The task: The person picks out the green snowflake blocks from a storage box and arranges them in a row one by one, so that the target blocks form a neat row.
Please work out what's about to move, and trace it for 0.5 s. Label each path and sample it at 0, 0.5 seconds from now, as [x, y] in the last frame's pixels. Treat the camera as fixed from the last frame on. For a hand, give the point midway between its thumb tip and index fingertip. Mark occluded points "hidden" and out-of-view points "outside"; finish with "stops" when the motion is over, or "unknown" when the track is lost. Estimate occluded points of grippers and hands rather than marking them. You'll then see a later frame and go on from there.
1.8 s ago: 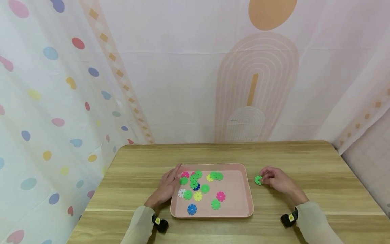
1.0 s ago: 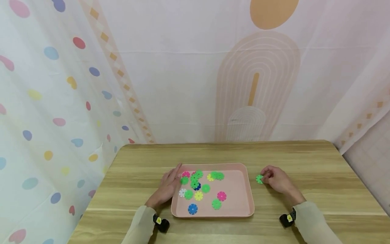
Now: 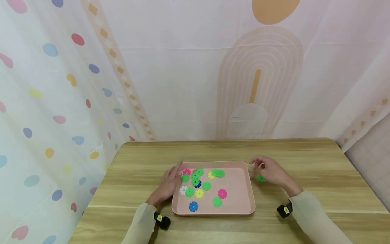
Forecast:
right hand: [241, 167] [217, 172]

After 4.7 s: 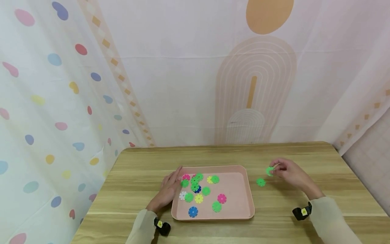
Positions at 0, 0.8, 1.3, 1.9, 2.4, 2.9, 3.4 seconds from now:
green snowflake block: [270, 171] [270, 180] [269, 180] [269, 181] [270, 182] [270, 182] hidden
right hand: [260, 168] [260, 177] [259, 177] [259, 178] [260, 177] [249, 168] [224, 169]

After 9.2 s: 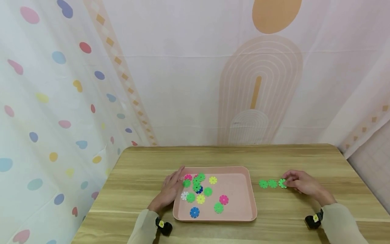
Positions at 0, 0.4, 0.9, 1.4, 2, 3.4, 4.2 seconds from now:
right hand: [272, 180] [272, 181] [273, 181] [272, 179] [246, 177] [209, 207] unknown

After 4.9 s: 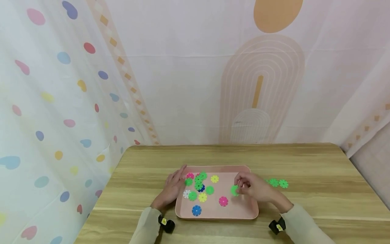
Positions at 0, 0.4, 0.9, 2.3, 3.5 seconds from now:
green snowflake block: [235, 190] [254, 178] [280, 176] [292, 184] [292, 184]
right hand: [227, 188] [247, 176] [272, 175] [283, 182] [256, 163]

